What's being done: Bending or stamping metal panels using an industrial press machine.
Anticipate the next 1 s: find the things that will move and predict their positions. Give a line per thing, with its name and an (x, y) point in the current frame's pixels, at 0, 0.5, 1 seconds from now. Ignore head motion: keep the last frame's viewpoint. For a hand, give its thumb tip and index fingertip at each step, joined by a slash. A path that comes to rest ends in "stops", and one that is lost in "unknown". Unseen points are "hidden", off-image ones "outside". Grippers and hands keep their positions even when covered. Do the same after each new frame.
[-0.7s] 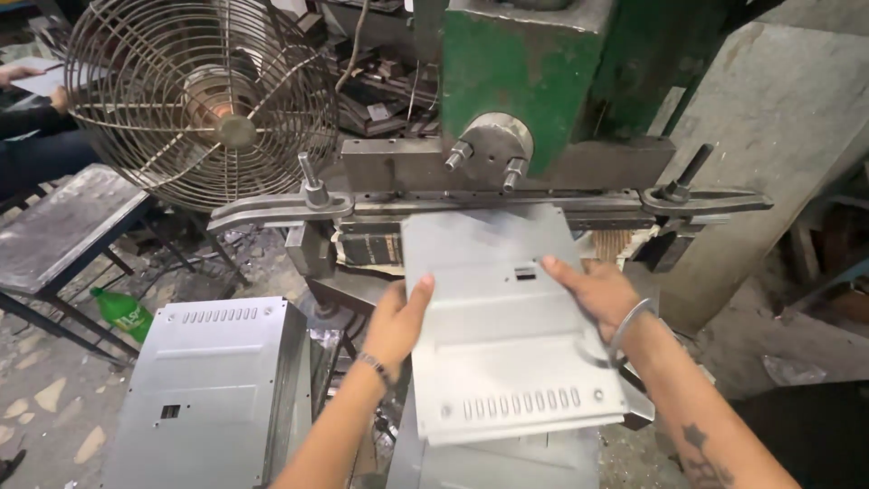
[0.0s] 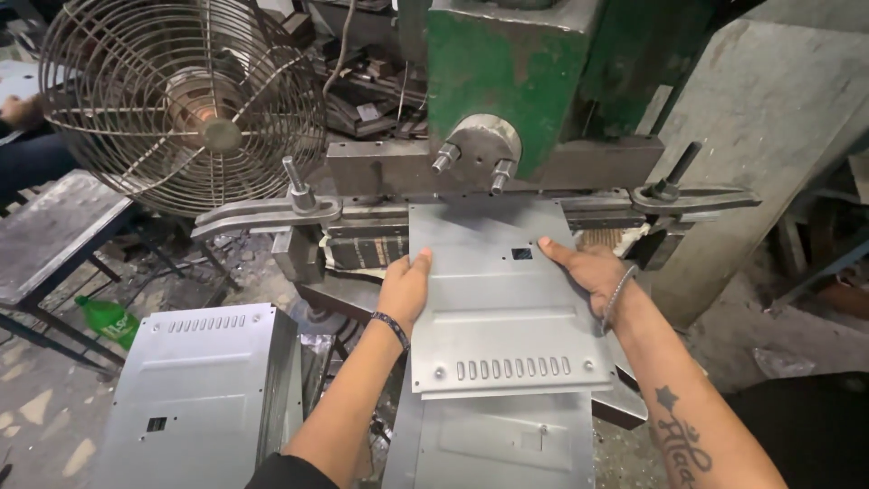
gray vented metal panel: (500, 299) (502, 298) (488, 323)
left hand: (427, 249)/(437, 261) (427, 249)/(435, 265) (401, 279)/(402, 282)
right hand: (545, 240)/(545, 258) (545, 242)/(545, 261) (570, 274)/(570, 284)

